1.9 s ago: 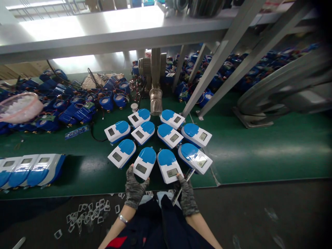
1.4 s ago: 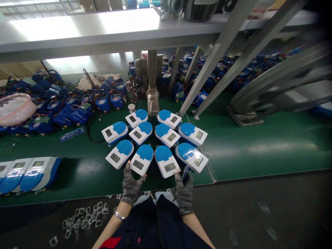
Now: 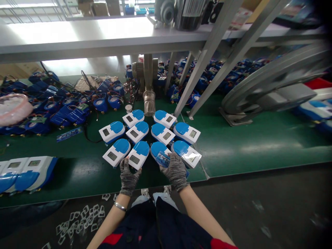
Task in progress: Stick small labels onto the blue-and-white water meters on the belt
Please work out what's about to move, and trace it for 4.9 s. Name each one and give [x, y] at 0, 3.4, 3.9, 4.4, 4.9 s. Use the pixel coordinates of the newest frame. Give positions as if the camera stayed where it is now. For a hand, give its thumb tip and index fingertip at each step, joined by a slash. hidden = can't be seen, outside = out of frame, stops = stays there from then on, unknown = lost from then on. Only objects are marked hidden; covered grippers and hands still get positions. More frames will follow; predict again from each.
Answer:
blue-and-white printed label sheet: [165, 160] hidden hidden outside outside
left hand: [139, 167]/[127, 157] outside outside outside outside

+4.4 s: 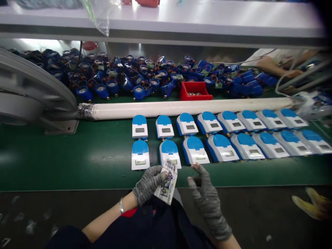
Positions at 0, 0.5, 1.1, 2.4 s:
blue-and-white printed label sheet: [167, 183] [177, 150] [179, 135] [207, 135]
left hand: [171, 177]/[173, 177] [175, 147]/[174, 142] [154, 141]/[149, 134] [161, 145]/[153, 140]

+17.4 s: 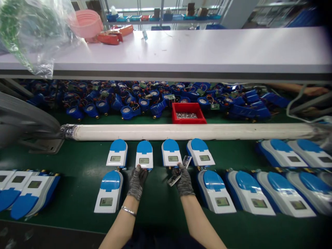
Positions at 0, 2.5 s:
blue-and-white printed label sheet: [179, 171] outside
blue-and-white water meter: [144, 155] [188, 163]
blue-and-white water meter: [171, 154] [198, 158]
blue-and-white water meter: [250, 193] [258, 194]
blue-and-white water meter: [284, 194] [302, 197]
left hand: [140, 165]/[140, 164] [259, 208]/[245, 199]
right hand: [177, 163]/[180, 165] [315, 209]/[308, 214]

